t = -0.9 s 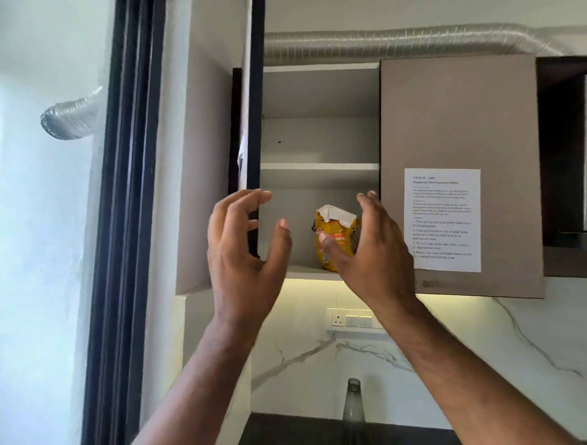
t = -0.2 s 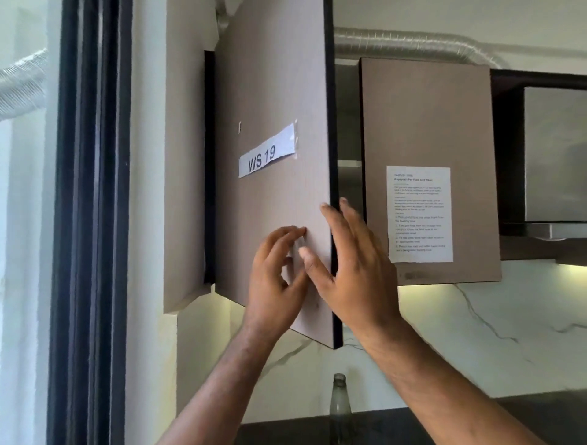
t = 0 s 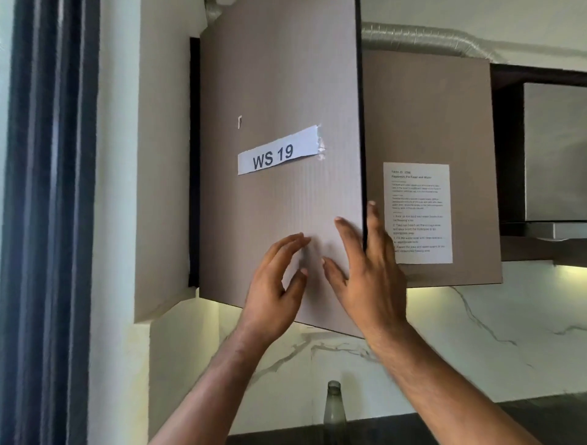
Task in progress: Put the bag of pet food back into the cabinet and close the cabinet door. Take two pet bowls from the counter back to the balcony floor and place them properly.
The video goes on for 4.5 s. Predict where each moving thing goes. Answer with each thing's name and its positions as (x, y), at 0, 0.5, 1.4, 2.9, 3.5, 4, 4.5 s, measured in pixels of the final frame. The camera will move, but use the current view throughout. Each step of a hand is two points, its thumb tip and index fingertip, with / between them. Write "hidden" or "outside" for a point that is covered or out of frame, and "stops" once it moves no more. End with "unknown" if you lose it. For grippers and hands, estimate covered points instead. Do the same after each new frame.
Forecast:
brown cabinet door labeled WS 19: (280, 163) (292, 169) (284, 185) hidden hidden hidden hidden
left hand: (301, 269)/(307, 238) (305, 257)/(299, 235) (309, 260)/(301, 241) outside outside outside outside
right hand: (328, 257)/(345, 219) (344, 249)/(359, 225) (339, 249)/(350, 227) outside outside outside outside

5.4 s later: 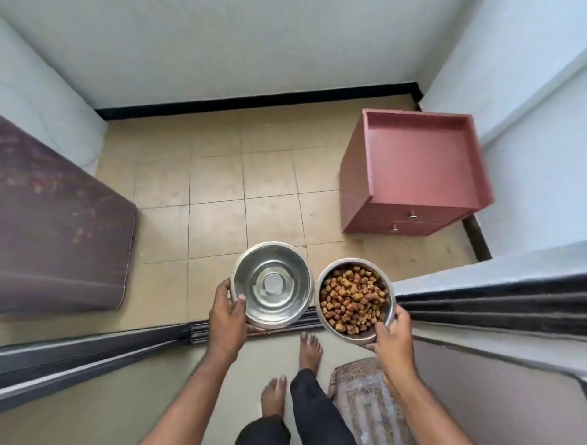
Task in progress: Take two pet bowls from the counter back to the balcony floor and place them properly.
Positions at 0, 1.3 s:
steel water bowl: (271, 284) (266, 265)
steel bowl of kibble: (355, 300) (309, 264)
left hand: (239, 299)/(240, 280) (255, 273)/(252, 266)
right hand: (379, 326)/(385, 306) (318, 276)/(322, 264)

